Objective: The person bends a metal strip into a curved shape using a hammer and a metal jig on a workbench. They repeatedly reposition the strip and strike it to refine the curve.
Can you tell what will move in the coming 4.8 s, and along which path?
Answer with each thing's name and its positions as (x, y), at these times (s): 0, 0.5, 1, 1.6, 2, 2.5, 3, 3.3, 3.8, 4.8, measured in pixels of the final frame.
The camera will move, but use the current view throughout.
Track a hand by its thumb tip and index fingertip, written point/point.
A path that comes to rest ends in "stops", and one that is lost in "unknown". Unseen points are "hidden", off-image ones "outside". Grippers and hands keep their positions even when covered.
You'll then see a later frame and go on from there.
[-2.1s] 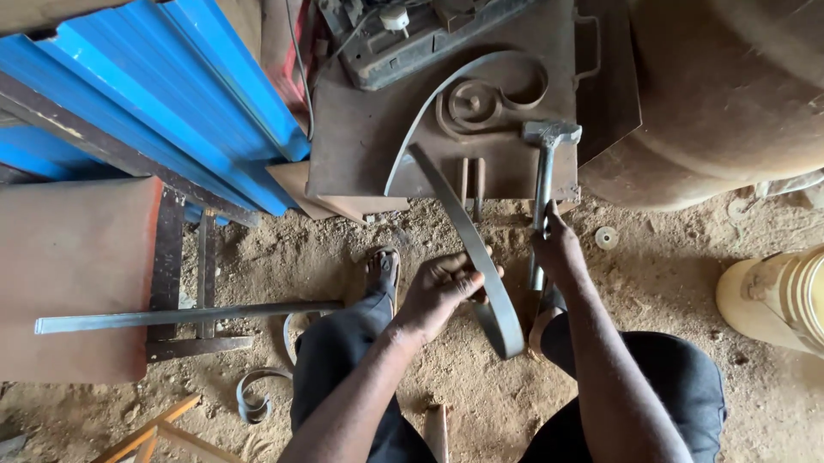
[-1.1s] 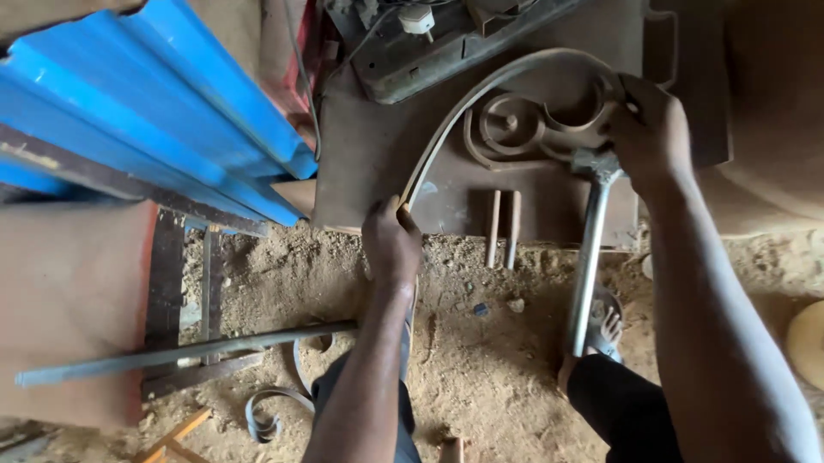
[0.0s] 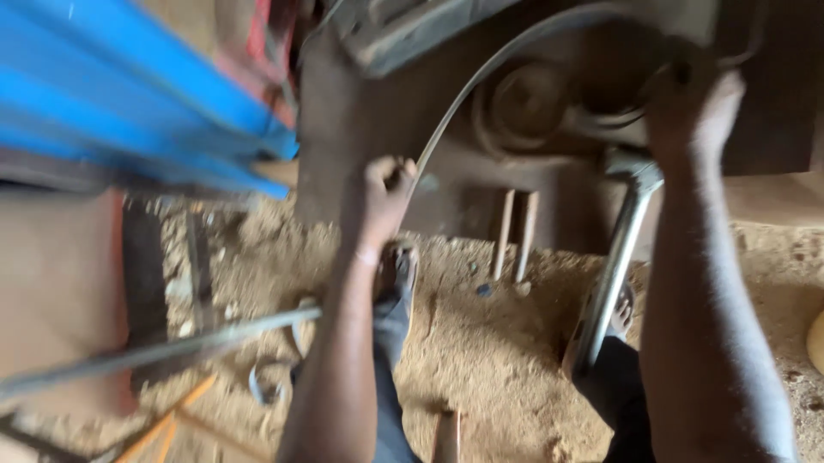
curved flat metal strip: (521, 39) (458, 79) (466, 85) (468, 72) (463, 75) (467, 74) (471, 69) (481, 64) (607, 128) (623, 224)
steel hammer with metal handle: (624, 238) (624, 238) (624, 238) (624, 238) (624, 238) (624, 238) (624, 238) (624, 238) (624, 238) (571, 333)
left hand: (404, 166)/(403, 169) (390, 227)/(384, 221) (398, 231)/(394, 226) (397, 228)/(397, 231) (397, 226)/(395, 228) (399, 225)/(395, 228) (406, 215)/(396, 222) (409, 200)/(403, 205) (433, 203)/(417, 221) (459, 222)/(426, 234)
right hand: (679, 72)/(667, 50) (681, 66)/(672, 55) (680, 70)/(678, 57) (680, 72)/(686, 54) (680, 73)/(690, 52) (680, 75)/(697, 51) (678, 76)/(700, 49) (676, 77)/(703, 49) (788, 192)/outside (552, 419)/(583, 393)

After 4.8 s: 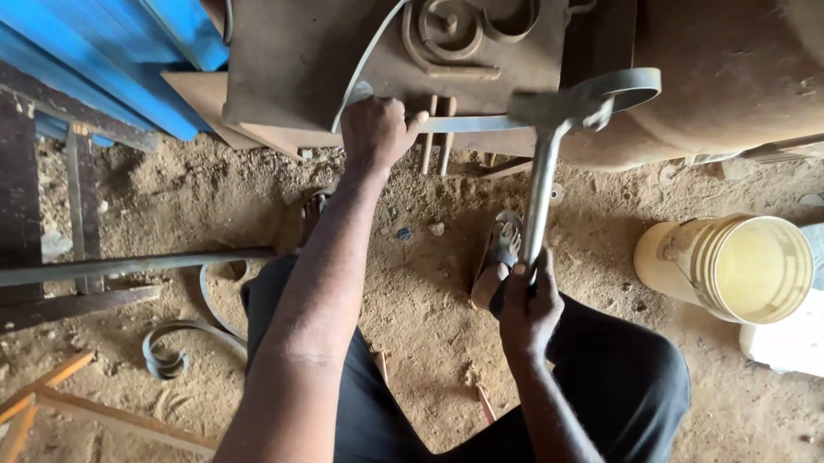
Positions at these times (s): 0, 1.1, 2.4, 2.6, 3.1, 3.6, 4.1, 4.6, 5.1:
curved flat metal strip: (566, 103) outside outside outside outside outside outside outside outside
steel hammer with metal handle: (543, 167) (499, 141) (520, 130) stops
left hand: (428, 115)/(395, 130) (375, 70)/(363, 85) (367, 99)/(364, 78) (366, 98)/(363, 77) (371, 96)/(365, 77) (375, 93)/(369, 83) (363, 123)/(355, 116) stops
right hand: (522, 268)/(543, 246) (482, 207)/(484, 183) (539, 21)/(555, 4) (540, 29)/(552, 10) (538, 29)/(549, 13) (539, 31)/(549, 23) (553, 19)/(564, 7) (553, 20)/(565, 6) (545, 30)/(555, 16)

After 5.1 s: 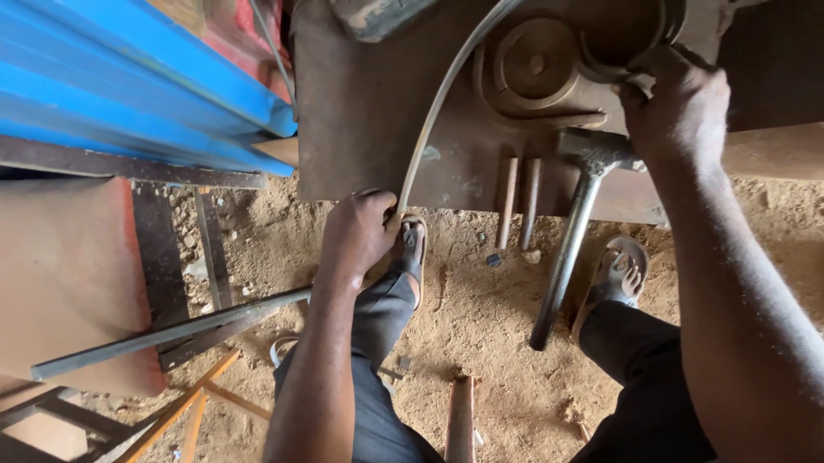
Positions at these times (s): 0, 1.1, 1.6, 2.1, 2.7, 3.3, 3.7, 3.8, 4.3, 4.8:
curved flat metal strip: (497, 13) outside outside outside outside outside outside outside outside outside
left hand: (398, 213)/(392, 210) (410, 205)/(395, 211) (407, 202)/(395, 212) (409, 190)/(398, 195) (414, 164)/(404, 167) (420, 139)/(413, 137) (418, 136)/(403, 140) (421, 132)/(403, 131) (434, 116)/(414, 118) (532, 24)/outside
right hand: (622, 85)/(635, 70) (667, 83)/(684, 36) (681, 87)/(685, 77) (681, 90)/(680, 81) (667, 97)/(666, 91) (637, 98)/(647, 85) (641, 97)/(641, 97) (645, 100)/(639, 114) (673, 97)/(659, 97) (676, 134)/(674, 134)

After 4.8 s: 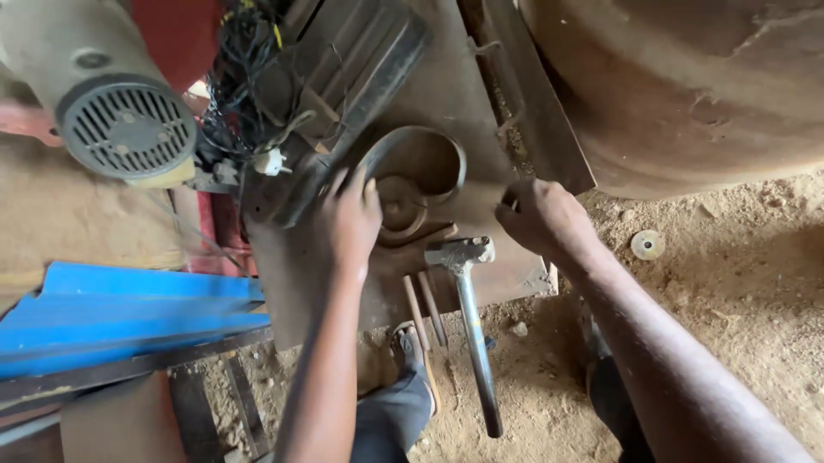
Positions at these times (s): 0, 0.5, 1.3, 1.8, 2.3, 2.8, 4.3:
curved flat metal strip: (386, 141) (359, 160) (444, 317) (460, 309) (464, 287) stops
steel hammer with metal handle: (471, 315) (471, 315) (495, 314) (483, 361) (475, 357) (490, 363) (486, 355)
left hand: (369, 183)/(360, 165) (321, 198)/(318, 196) (425, 336)/(428, 333) (443, 323)/(442, 319) (433, 299)/(416, 288) (437, 294)/(422, 286) (440, 291)/(433, 292)
right hand: (501, 208)/(510, 205) (530, 251)/(537, 254) (540, 362)/(547, 356) (511, 392)/(517, 371) (507, 384)/(513, 359) (507, 373)/(510, 357) (511, 376)/(510, 351)

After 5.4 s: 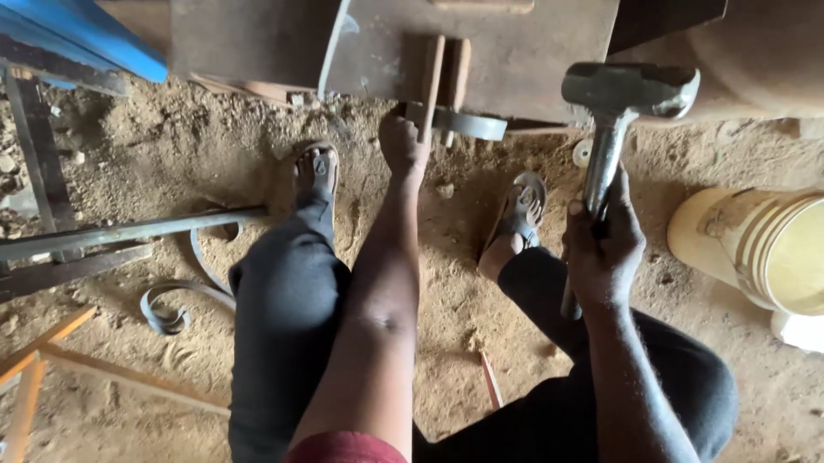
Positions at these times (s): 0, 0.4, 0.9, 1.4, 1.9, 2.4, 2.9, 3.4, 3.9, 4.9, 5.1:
curved flat metal strip: (466, 125) (464, 132) (466, 133) (457, 130) (459, 147) (433, 149) (476, 161) (475, 169) (475, 153) (487, 154) (544, 168)
steel hammer with metal handle: (605, 154) (597, 151) (593, 155) (519, 166) (520, 187) (470, 158) (578, 178) (544, 190) (560, 182) (573, 188) (515, 189)
left hand: (422, 120)/(414, 110) (423, 138)/(419, 133) (427, 126)/(421, 115) (432, 128)/(423, 116) (441, 131)/(434, 130) (552, 184)/(544, 180) (437, 146)/(429, 146) (442, 138)/(439, 137) (450, 142)/(445, 135) (460, 148)/(468, 148) (467, 149)/(474, 150)
right hand: (578, 206)/(619, 158) (569, 208)/(606, 160) (562, 205)/(602, 158) (522, 217)/(538, 190) (516, 234)/(534, 204) (463, 227)/(479, 185) (559, 231)/(577, 196) (536, 236)/(561, 194) (545, 235)/(569, 197) (545, 236)/(577, 193) (527, 242)/(544, 193)

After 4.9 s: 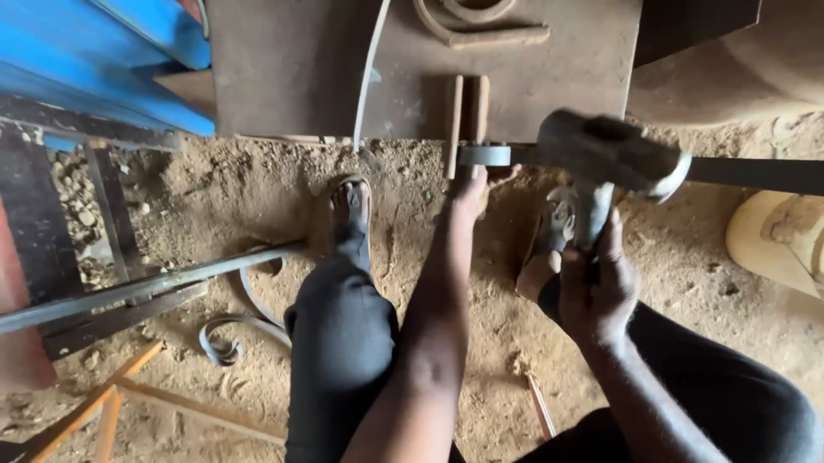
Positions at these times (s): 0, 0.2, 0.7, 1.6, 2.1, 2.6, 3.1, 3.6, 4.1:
curved flat metal strip: (512, 156) (575, 168) (530, 167) (452, 206) outside outside outside outside outside
steel hammer with metal handle: (595, 203) (533, 205) (572, 198) (572, 157) stops
left hand: (484, 151)/(493, 150) (491, 153)/(499, 152) (494, 159)/(491, 153) (427, 210)/(421, 205) (384, 183)/(391, 174) (372, 84)/(367, 70) (385, 65)/(381, 52) (387, 56)/(385, 48) (386, 56)/(381, 50)
right hand: (568, 252)/(599, 209) (549, 257)/(564, 208) (560, 247)/(584, 196) (515, 246)/(501, 195) (625, 107)/(617, 63) (549, 38)/outside (554, 17)/outside (557, 20)/outside (554, 20)/outside

